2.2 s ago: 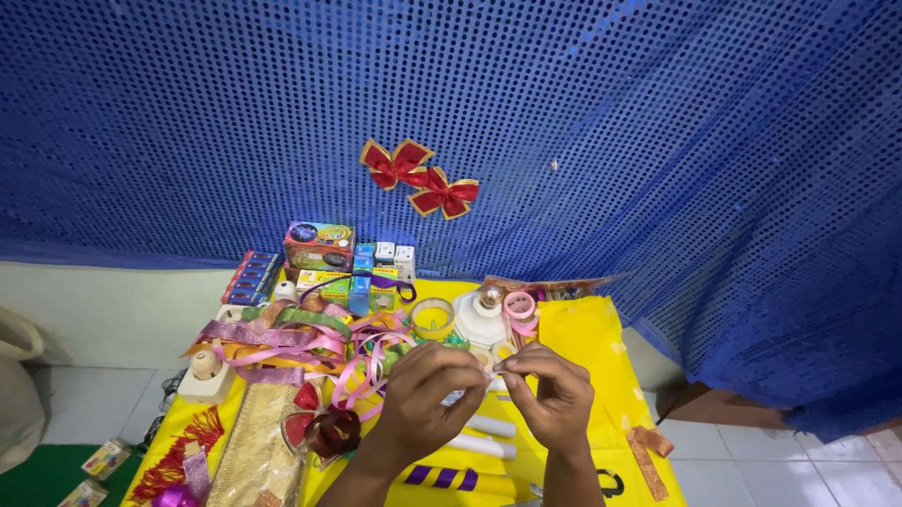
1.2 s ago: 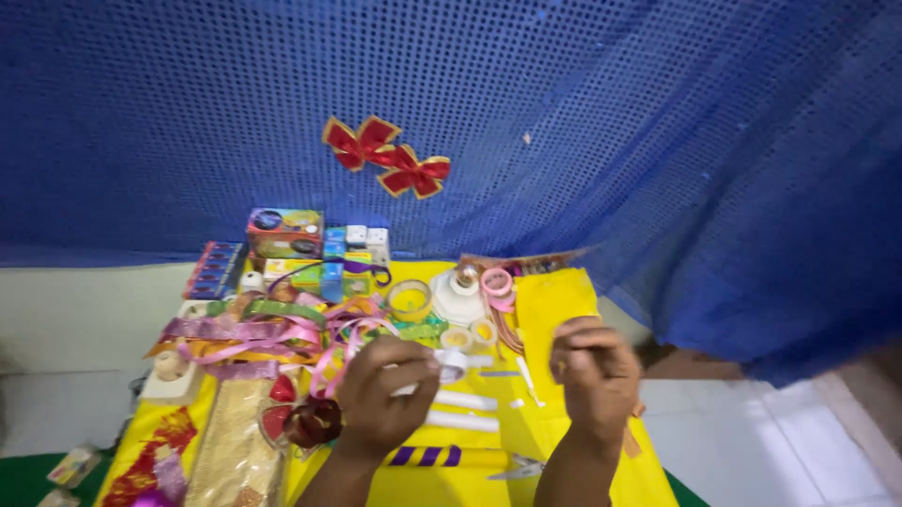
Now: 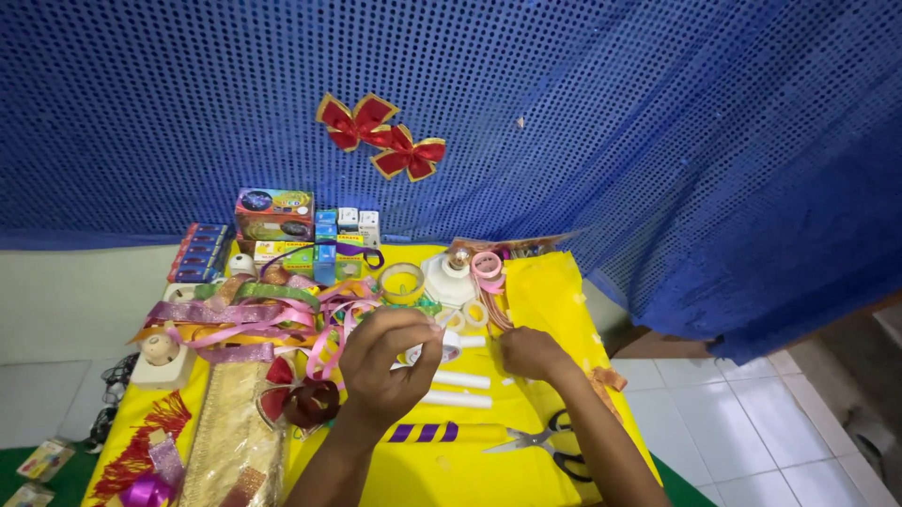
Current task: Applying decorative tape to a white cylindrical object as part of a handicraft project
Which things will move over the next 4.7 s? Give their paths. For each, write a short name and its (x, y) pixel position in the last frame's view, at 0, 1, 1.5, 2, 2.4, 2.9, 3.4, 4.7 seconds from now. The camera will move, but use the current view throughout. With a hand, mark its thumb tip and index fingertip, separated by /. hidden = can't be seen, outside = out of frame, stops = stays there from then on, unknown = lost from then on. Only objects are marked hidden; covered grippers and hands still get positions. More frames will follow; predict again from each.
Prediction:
small piece of white double-sided tape: (444, 330) (442, 305) stops
left hand: (435, 329)/(435, 334) (436, 305)/(437, 308) (439, 307)/(442, 308) (438, 308)/(441, 309) (441, 309)/(439, 311) (443, 309)/(441, 312) (447, 312)/(446, 314) (442, 308)/(440, 311)
right hand: (503, 353)/(507, 357) (475, 319)/(481, 309) (472, 317)/(470, 312) (468, 320)/(466, 313) (470, 320)/(469, 312) (470, 325)/(471, 319) stops

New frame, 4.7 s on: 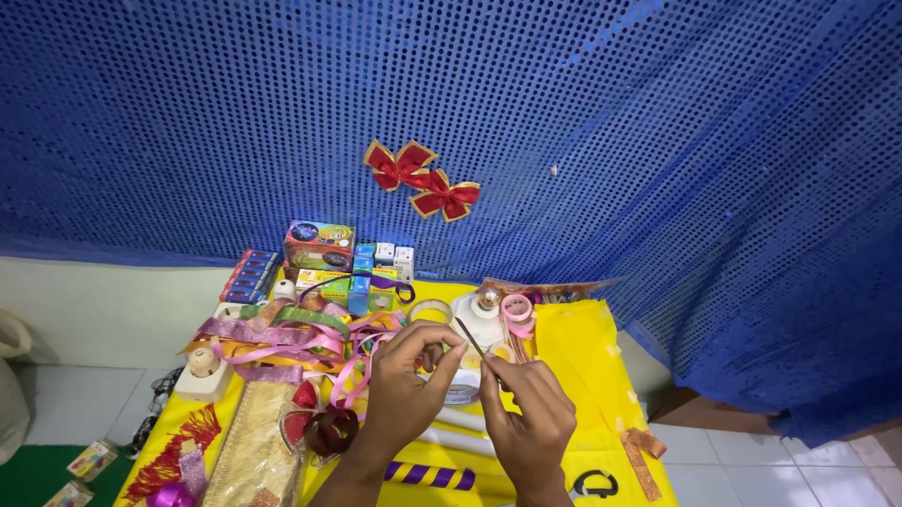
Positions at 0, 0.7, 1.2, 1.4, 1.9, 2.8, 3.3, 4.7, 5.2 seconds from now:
thin metal cutter blade: (472, 339) (471, 337) (474, 339) (473, 337) (472, 333) (551, 337) (520, 408) (518, 426) (518, 426)
small piece of white double-sided tape: (469, 344) (471, 344) (468, 344) (469, 344) (474, 349) (470, 350) (450, 353) (467, 347) (489, 372)
left hand: (463, 347)/(461, 349) (463, 347)/(463, 349) (461, 345)/(462, 346) (459, 345)/(463, 344) (462, 348)/(468, 350) (462, 350)/(465, 353) (445, 354)/(443, 356) (463, 349)/(460, 349) (475, 387)/(481, 388)
right hand: (483, 367)/(485, 361) (481, 363)/(482, 356) (478, 366)/(482, 357) (479, 365)/(481, 355) (479, 360)/(481, 352) (561, 356)/(565, 351) (540, 415)/(535, 409) (535, 423)/(539, 412) (508, 370)/(500, 366)

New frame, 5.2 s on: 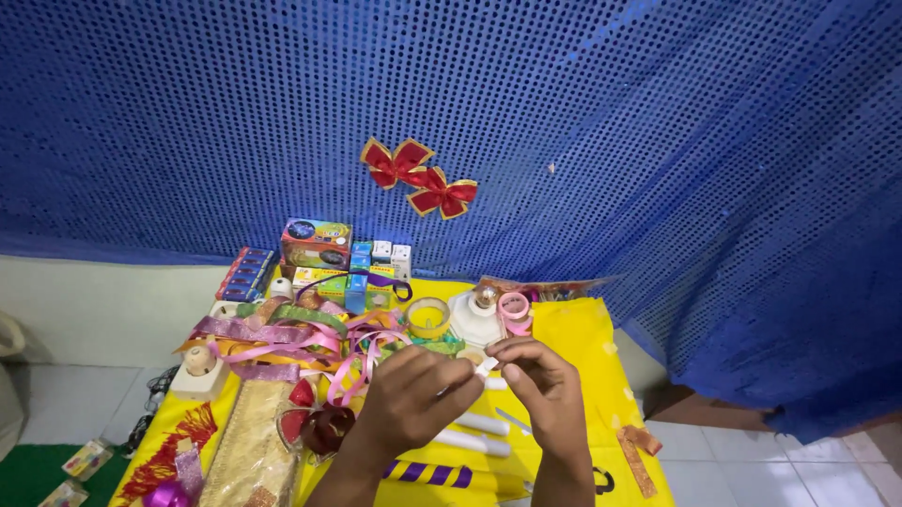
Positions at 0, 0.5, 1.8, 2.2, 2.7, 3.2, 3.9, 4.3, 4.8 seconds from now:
small piece of white double-sided tape: (486, 366) (491, 371) (490, 376) (510, 365) (500, 366) (497, 371) (517, 358) hidden hidden
left hand: (472, 381)/(478, 381) (478, 380)/(481, 388) (470, 375)/(471, 382) (477, 377)/(466, 362) (491, 380)/(478, 353) (486, 376)/(476, 355) (488, 378)/(479, 355) (478, 386)/(469, 362) (468, 386)/(461, 362)
right hand: (505, 365)/(497, 361) (503, 367)/(494, 368) (505, 369)/(501, 373) (513, 365)/(508, 367) (504, 365)/(500, 371) (504, 371)/(498, 377) (517, 358)/(515, 363) (515, 397)/(512, 398) (516, 399)/(509, 399)

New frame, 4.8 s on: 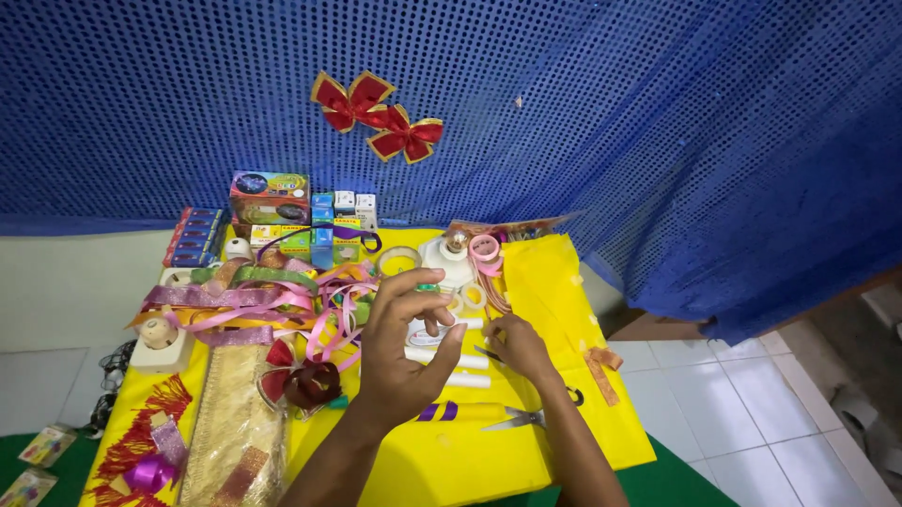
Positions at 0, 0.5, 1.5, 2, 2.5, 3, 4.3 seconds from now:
small piece of white double-sided tape: hidden hidden (487, 313) (501, 306) (502, 315) (497, 310) (507, 323)
left hand: (458, 327)/(449, 305) (457, 326)/(449, 305) (453, 316)/(463, 282) (477, 328)/(504, 315) (477, 337)/(505, 323) (477, 336)/(499, 321) (487, 343)/(507, 332)
right hand: (491, 335)/(484, 336) (498, 331)/(486, 329) (493, 319)/(489, 309) (516, 309)/(507, 292) (508, 316)/(505, 308) (509, 316)/(501, 312) (511, 320)/(506, 322)

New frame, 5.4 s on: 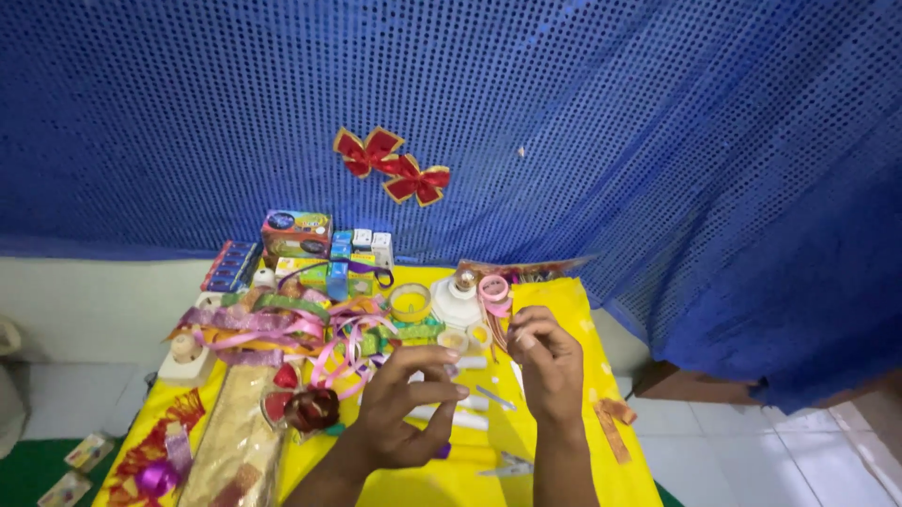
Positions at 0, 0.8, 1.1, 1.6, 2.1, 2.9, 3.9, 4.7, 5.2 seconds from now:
small piece of white double-sided tape: (513, 331) hidden hidden hidden hidden hidden hidden (447, 317) (458, 326)
left hand: (452, 397)/(464, 393) (423, 471)/(428, 437) (419, 472)/(425, 444) (400, 457)/(381, 473) (357, 451)/(357, 440) (345, 455)/(349, 440) (398, 328)/(394, 321) (428, 323)/(429, 312) (450, 334)/(438, 314)
right hand: (517, 338)/(512, 342) (475, 453)/(475, 450) (475, 453)/(474, 451) (477, 448)/(478, 447) (475, 449)/(474, 447) (468, 451)/(467, 447) (455, 326)/(453, 332) (459, 320)/(457, 325) (465, 323)/(463, 329)

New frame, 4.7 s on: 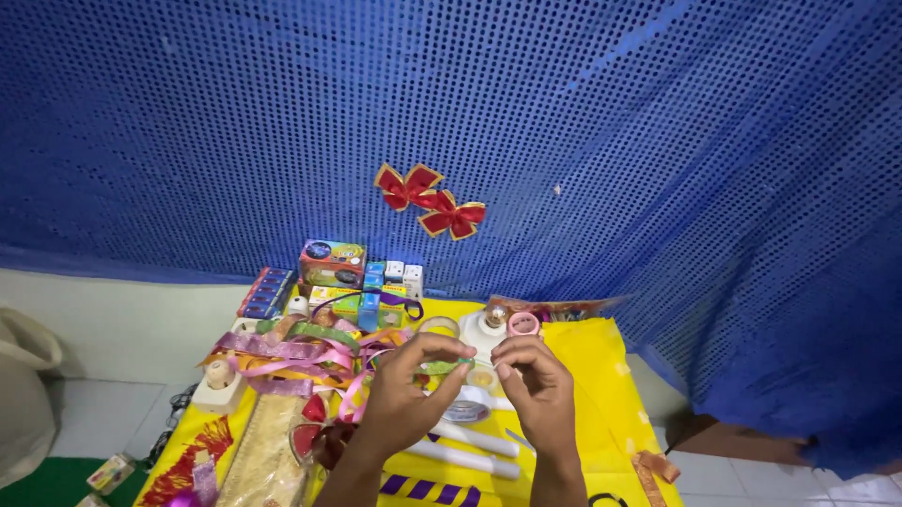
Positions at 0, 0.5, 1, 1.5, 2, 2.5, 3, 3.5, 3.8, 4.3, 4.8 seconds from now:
small piece of white double-sided tape: (486, 361) (498, 371) (504, 374) (501, 377) (503, 384) (502, 389) (501, 382) (500, 394) (498, 396) (494, 394) (487, 378)
left hand: (467, 367)/(469, 354) (491, 379)/(479, 357) (493, 382)/(498, 374) (496, 383)/(496, 380) (498, 394)/(498, 386) (497, 394)/(500, 392) (503, 398)/(499, 393) (499, 406)/(492, 403) (496, 415)/(490, 406) (492, 409)/(500, 389) (464, 396)/(463, 378)
right hand: (499, 363)/(496, 368) (506, 367)/(503, 373) (514, 378)/(511, 378) (508, 382)/(508, 383) (507, 379)/(505, 382) (506, 382)/(505, 382) (506, 384)/(503, 384) (504, 395)/(502, 393) (504, 404)/(498, 399) (500, 405)/(493, 397) (502, 383)/(499, 371)

